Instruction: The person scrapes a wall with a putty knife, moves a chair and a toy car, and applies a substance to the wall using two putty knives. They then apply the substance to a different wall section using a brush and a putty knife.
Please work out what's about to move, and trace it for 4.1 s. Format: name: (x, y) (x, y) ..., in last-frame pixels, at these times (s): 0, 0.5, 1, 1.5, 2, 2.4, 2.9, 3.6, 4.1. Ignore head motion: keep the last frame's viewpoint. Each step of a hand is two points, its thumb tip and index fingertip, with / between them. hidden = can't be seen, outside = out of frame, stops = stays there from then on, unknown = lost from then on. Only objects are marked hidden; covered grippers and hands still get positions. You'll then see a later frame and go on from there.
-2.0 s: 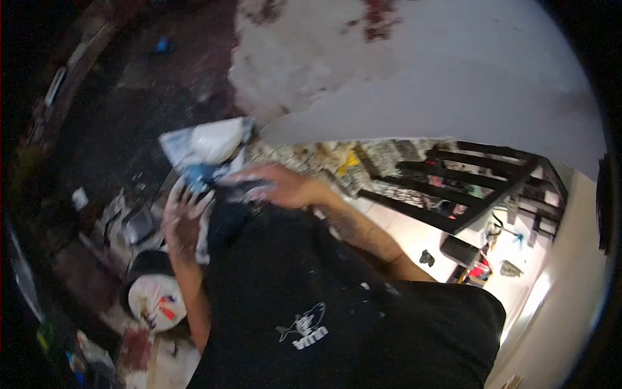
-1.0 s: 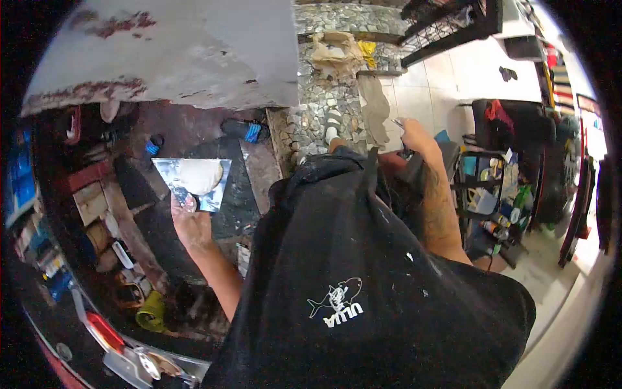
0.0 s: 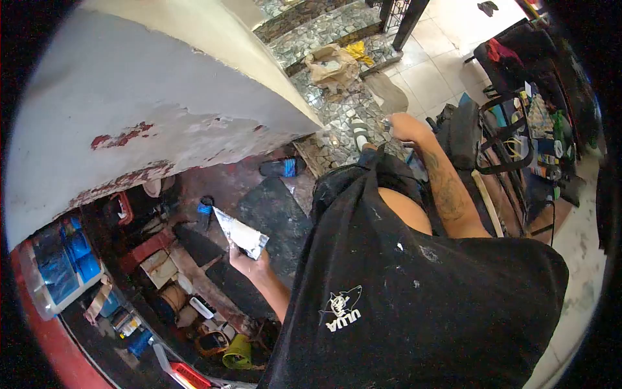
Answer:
steel putty knife loaded with white putty: (242, 234) (251, 225) (259, 222) (261, 221) (266, 220) (259, 227) (259, 215) stops
dark wide putty knife: (385, 123) (391, 124) (386, 121) (361, 116) (324, 91) (351, 85) (303, 100) (270, 91) (269, 89)
left hand: (241, 240)/(236, 228) (246, 231)/(245, 220) (248, 229)/(250, 216) (249, 228)/(251, 216) (257, 227)/(258, 216) (251, 234)/(251, 223) (250, 223)/(249, 210) stops
right hand: (396, 128)/(392, 125) (398, 131)/(397, 128) (396, 130)/(391, 126) (370, 120)/(363, 106) (336, 89)/(336, 76) (365, 90)/(363, 78) (320, 102)/(319, 96) (290, 94)/(287, 85) (284, 89)/(286, 84)

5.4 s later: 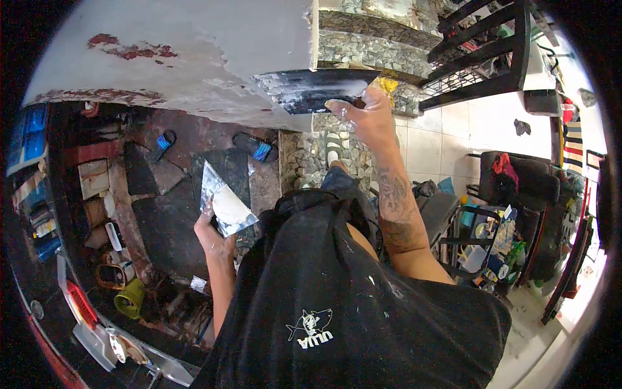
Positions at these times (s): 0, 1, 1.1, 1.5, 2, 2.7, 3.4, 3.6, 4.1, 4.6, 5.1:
dark wide putty knife: (315, 90) (313, 83) (312, 83) (310, 77) (310, 72) (311, 61) (302, 161) (311, 174) (333, 177) (327, 189) (385, 165)
left hand: (210, 206)/(218, 194) (212, 204)/(219, 194) (211, 204)/(219, 194) (210, 203)/(217, 192) (209, 203)/(215, 192) (209, 202)/(214, 191) (207, 204)/(214, 192) (204, 205)/(212, 190) (218, 208)/(220, 192) (220, 216)/(221, 198) (205, 220)/(205, 197)
right hand: (330, 105)/(333, 96) (327, 98)/(332, 88) (326, 99)/(333, 89) (328, 94)/(332, 79) (329, 90)/(333, 77) (331, 86)/(337, 71) (325, 173)/(329, 158) (327, 190)/(339, 177) (349, 198)/(359, 186) (342, 206)/(363, 195) (401, 186)/(411, 163)

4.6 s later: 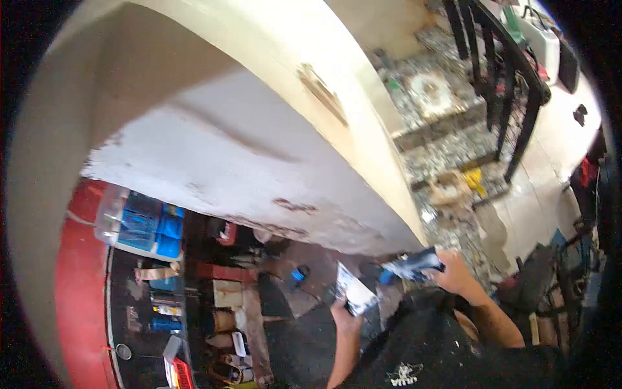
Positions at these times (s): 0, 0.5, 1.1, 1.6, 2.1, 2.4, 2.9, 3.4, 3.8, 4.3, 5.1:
steel putty knife loaded with white putty: (355, 291) (349, 292) (425, 278) (477, 219) (486, 215) (482, 214) (505, 195) (512, 194) (509, 182) (513, 189) (518, 253)
dark wide putty knife: (415, 265) (451, 238) (498, 231) (517, 183) (504, 170) (528, 199) (512, 232) (518, 227) (518, 213) (520, 221) (527, 263)
left hand: (351, 295)/(352, 287) (341, 300)/(341, 288) (409, 276)/(417, 260) (467, 213)/(474, 212) (476, 209)/(482, 207) (475, 208)/(478, 209) (498, 210)/(493, 193) (486, 212)/(483, 207) (158, 92)/(146, 69) (186, 293)/(186, 295) (175, 260)/(174, 251)
right hand: (426, 273)/(439, 262) (465, 247)/(470, 229) (508, 231)/(503, 224) (529, 183)/(516, 172) (516, 166)/(506, 162) (534, 197)/(527, 189) (526, 234)/(526, 220) (528, 230)/(526, 224) (528, 215)/(526, 208) (528, 222)/(528, 212) (531, 254)/(532, 249)

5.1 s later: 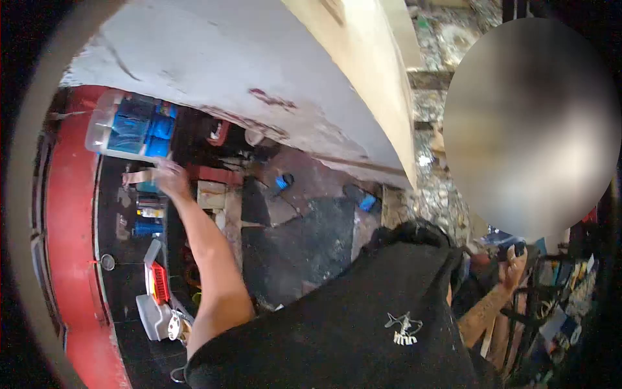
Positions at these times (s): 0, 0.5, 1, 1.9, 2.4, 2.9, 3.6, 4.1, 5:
steel putty knife loaded with white putty: (501, 236) (506, 196) (481, 196) (310, 186) (267, 221) (298, 208) (399, 205) (459, 172) (539, 167)
dark wide putty knife: (505, 252) (499, 233) (481, 232) (342, 206) (460, 212) (467, 211) (473, 218) (516, 211) (558, 192)
left hand: (145, 160)/(146, 151) (342, 237)/(338, 229) (348, 250)/(347, 238) (311, 208)/(311, 199) (267, 228)/(265, 218) (294, 212)/(295, 204) (389, 194)/(397, 192) (451, 170)/(455, 169) (539, 160)/(540, 164)
right hand: (512, 246)/(515, 242) (510, 237)/(514, 228) (491, 235)/(496, 224) (355, 212)/(355, 203) (472, 219)/(471, 209) (474, 224)/(476, 213) (478, 223)/(480, 215) (507, 222)/(515, 216) (554, 199)/(555, 201)

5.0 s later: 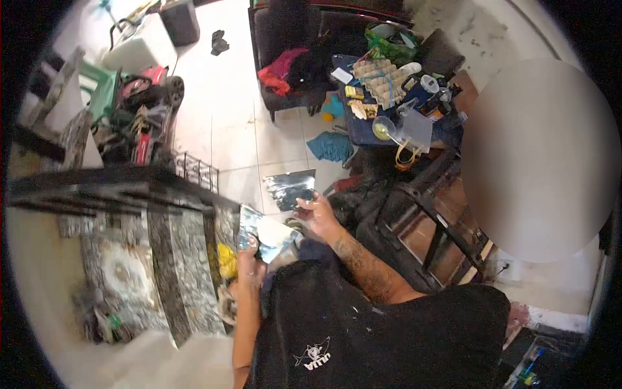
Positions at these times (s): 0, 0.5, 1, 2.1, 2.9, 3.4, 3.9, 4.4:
steel putty knife loaded with white putty: (264, 234) (255, 120) (246, 52) (158, 48) (137, 60) (145, 54) (167, 60) (202, 64)
dark wide putty knife: (291, 189) (252, 97) (245, 41) (155, 45) (132, 67) (141, 63) (158, 69) (193, 73)
small paintbrush with red-tipped handle: hidden hidden hidden (144, 86) (144, 86) (145, 87) (162, 68) hidden
left hand: (254, 237)/(258, 230) (245, 122)/(247, 119) (237, 52)/(240, 52) (152, 51)/(153, 52) (143, 54)/(140, 58) (149, 50)/(149, 53) (172, 53)/(170, 58) (207, 60)/(206, 67)
right hand: (303, 199)/(304, 191) (261, 105)/(257, 100) (316, 114)/(316, 116) (225, 29)/(226, 30) (159, 63)/(158, 64) (145, 77)/(145, 76) (168, 60)/(169, 58) (181, 72)/(182, 74)

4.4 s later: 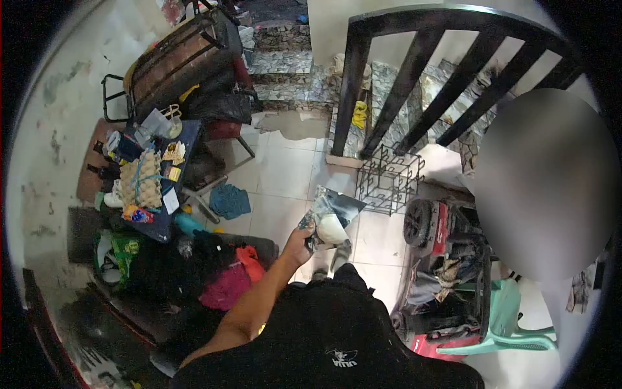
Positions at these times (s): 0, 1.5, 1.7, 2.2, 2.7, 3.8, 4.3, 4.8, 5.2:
steel putty knife loaded with white putty: (326, 229) (278, 33) (278, 37) (277, 52) stops
dark wide putty knife: (340, 204) (283, 27) (279, 34) (278, 50) stops
small paintbrush with red-tipped handle: hidden hidden (298, 65) (298, 45) (303, 45) (301, 50) (303, 48) (306, 52) (302, 54)
left hand: (313, 227)/(319, 218) (272, 33)/(274, 33) (271, 37)/(273, 38) (273, 51)/(274, 53) stops
right hand: (380, 314)/(378, 313) (295, 54)/(298, 56) (293, 52)/(294, 53) (290, 37)/(291, 36) (297, 37)/(299, 36) (297, 42)/(298, 40) stops

